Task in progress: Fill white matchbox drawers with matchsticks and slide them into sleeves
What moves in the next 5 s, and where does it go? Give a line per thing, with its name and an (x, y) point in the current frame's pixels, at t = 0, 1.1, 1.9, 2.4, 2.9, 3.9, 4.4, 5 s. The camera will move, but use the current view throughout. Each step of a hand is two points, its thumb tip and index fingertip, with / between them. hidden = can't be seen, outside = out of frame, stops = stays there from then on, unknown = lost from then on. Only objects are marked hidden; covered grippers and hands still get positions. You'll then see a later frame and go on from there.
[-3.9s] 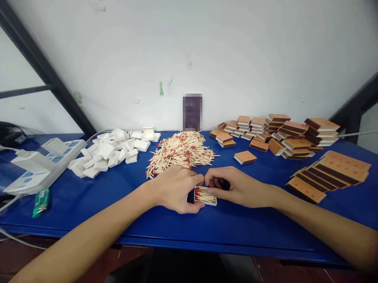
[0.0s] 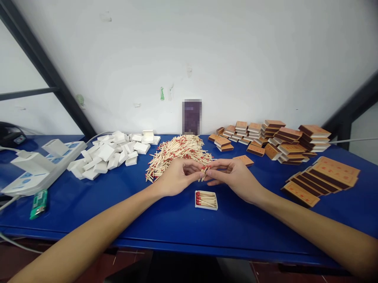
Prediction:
small bunch of red-tipped matches: (204, 173) (204, 197) hidden hidden hidden hidden hidden hidden
small pinch of red-tipped matches: hidden hidden (191, 176) (205, 171) (204, 193) (205, 192) (202, 194) hidden
left hand: (208, 175)/(206, 175) (192, 184)/(183, 172) (189, 179)/(189, 180) (206, 174)/(207, 173) (198, 193)/(197, 190) (201, 196)/(199, 188) (202, 202)/(198, 193) (202, 209)/(198, 189)
right hand: (206, 172)/(204, 171) (203, 195)/(199, 197) (201, 197)/(196, 199) (204, 176)/(203, 176) (209, 192)/(201, 197) (211, 197)/(199, 192) (205, 195)/(207, 195) (205, 191)/(211, 194)

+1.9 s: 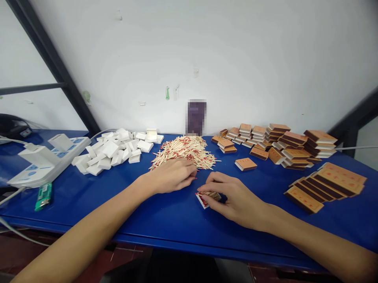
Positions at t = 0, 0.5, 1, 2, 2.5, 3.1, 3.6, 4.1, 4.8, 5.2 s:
orange matchbox sleeve: (246, 164) (246, 164) (246, 164) (246, 164) (246, 164) (246, 164) (242, 168) (239, 171) (221, 180) (220, 177)
small pinch of red-tipped matches: (194, 176) (208, 172) (206, 194) (207, 192) (204, 194) hidden hidden hidden hidden hidden
left hand: (192, 179)/(192, 180) (210, 175)/(210, 174) (201, 192)/(200, 190) (204, 196)/(202, 188) (204, 202)/(201, 193) (204, 209)/(200, 189) (199, 202)/(197, 189) (204, 197)/(210, 187) (201, 186)/(207, 189) (201, 199)/(210, 189)
right hand: (204, 197)/(199, 199) (208, 176)/(206, 176) (211, 193)/(204, 197) (213, 198)/(202, 192) (208, 196)/(209, 196) (207, 191)/(213, 195) (233, 163)/(226, 159) (245, 177)/(238, 170) (224, 187)/(221, 181) (220, 184)/(219, 177)

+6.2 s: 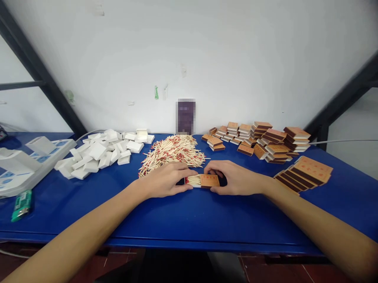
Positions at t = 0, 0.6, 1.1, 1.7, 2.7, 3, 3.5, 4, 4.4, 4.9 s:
orange matchbox sleeve: (210, 181) (209, 181) (208, 176) (208, 177) (205, 179) (204, 181) (201, 190) (229, 184) (286, 188) (287, 188)
left hand: (192, 187)/(198, 176) (192, 188)/(195, 180) (191, 182)/(198, 180) (193, 183)/(197, 177) (198, 189)/(196, 179) (198, 197)/(204, 160) (193, 197)/(196, 177) (187, 177)/(188, 168) (174, 156)/(176, 156) (130, 130)/(133, 130)
right hand: (211, 190)/(207, 179) (211, 190)/(204, 178) (208, 185)/(205, 175) (208, 186)/(204, 175) (204, 189)/(200, 176) (203, 193)/(198, 178) (205, 199)/(194, 187) (233, 192)/(228, 180) (289, 192)/(293, 189) (230, 158)/(220, 148)

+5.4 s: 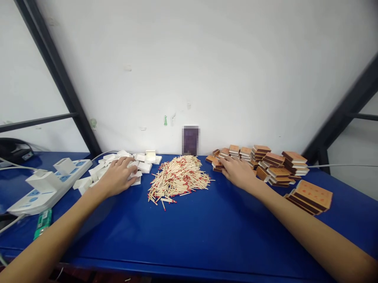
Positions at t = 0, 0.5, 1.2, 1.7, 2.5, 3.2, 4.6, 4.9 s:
orange matchbox sleeve: (218, 162) (222, 171) (230, 189) stops
small bunch of red-tipped matches: hidden hidden hidden (169, 200) (187, 202) (193, 202) stops
left hand: (138, 175)/(134, 173) (138, 173)/(140, 170) (195, 219)/(199, 216) (164, 205)/(168, 201) (178, 195)/(178, 194) (170, 199)/(173, 201) (180, 200)/(182, 201) (181, 199)/(180, 201)
right hand: (224, 167)/(221, 163) (231, 178)/(229, 179) (198, 190)/(197, 193) (176, 204)/(175, 204) (200, 204)/(199, 206) (203, 205)/(203, 206) (205, 212)/(196, 201) (198, 209)/(196, 202)

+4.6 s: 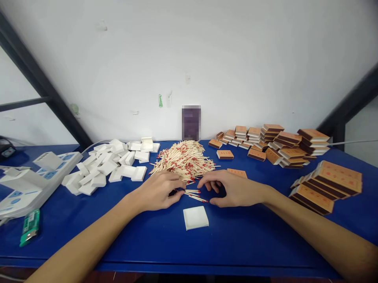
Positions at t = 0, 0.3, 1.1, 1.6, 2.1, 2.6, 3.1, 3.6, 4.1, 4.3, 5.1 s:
left hand: (183, 191)/(184, 192) (183, 190)/(182, 193) (182, 191)/(185, 194) (180, 192)/(181, 193) (185, 190)/(184, 193) (181, 188)/(180, 191) (183, 190)/(183, 193) (183, 192)/(190, 193) (180, 195)/(195, 197) (177, 194)/(195, 196) (176, 198)/(195, 198)
right hand: (211, 202)/(201, 192) (203, 200)/(200, 192) (201, 191)/(200, 195) (201, 193)/(200, 195) (199, 190)/(200, 195) (204, 191)/(201, 194) (209, 194)/(200, 195) (209, 194)/(197, 196) (209, 196)/(196, 196) (209, 195)/(197, 196) (200, 194)/(195, 193)

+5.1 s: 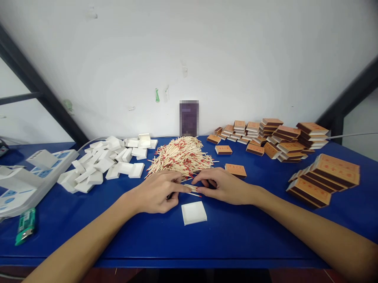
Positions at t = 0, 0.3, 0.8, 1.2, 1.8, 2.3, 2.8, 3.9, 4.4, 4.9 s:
small bunch of red-tipped matches: (193, 189) (193, 189) (191, 185) (202, 187) (204, 193) (204, 193) (204, 193) (206, 198) stops
few red-tipped matches: hidden hidden hidden hidden (168, 195) (172, 192) (180, 188) (190, 187) stops
single red-tipped match: hidden hidden (185, 194) (185, 194) (185, 194) (185, 194) (185, 194) (194, 186) (197, 178) (207, 176)
left hand: (174, 194)/(193, 194) (176, 195)/(194, 195) (184, 195)/(186, 197) (182, 196)/(177, 193) (168, 191)/(165, 192) (169, 195)/(168, 197) (176, 188)/(175, 192) (190, 187)/(188, 188) (187, 191)/(192, 186) (184, 187)/(185, 183)
right hand: (198, 189)/(193, 188) (202, 185)/(191, 190) (205, 188)/(191, 193) (207, 188)/(200, 191) (208, 196)/(211, 197) (209, 193)/(207, 194) (206, 191)/(209, 195) (197, 188)/(198, 188) (203, 177)/(206, 178) (213, 170)/(208, 172)

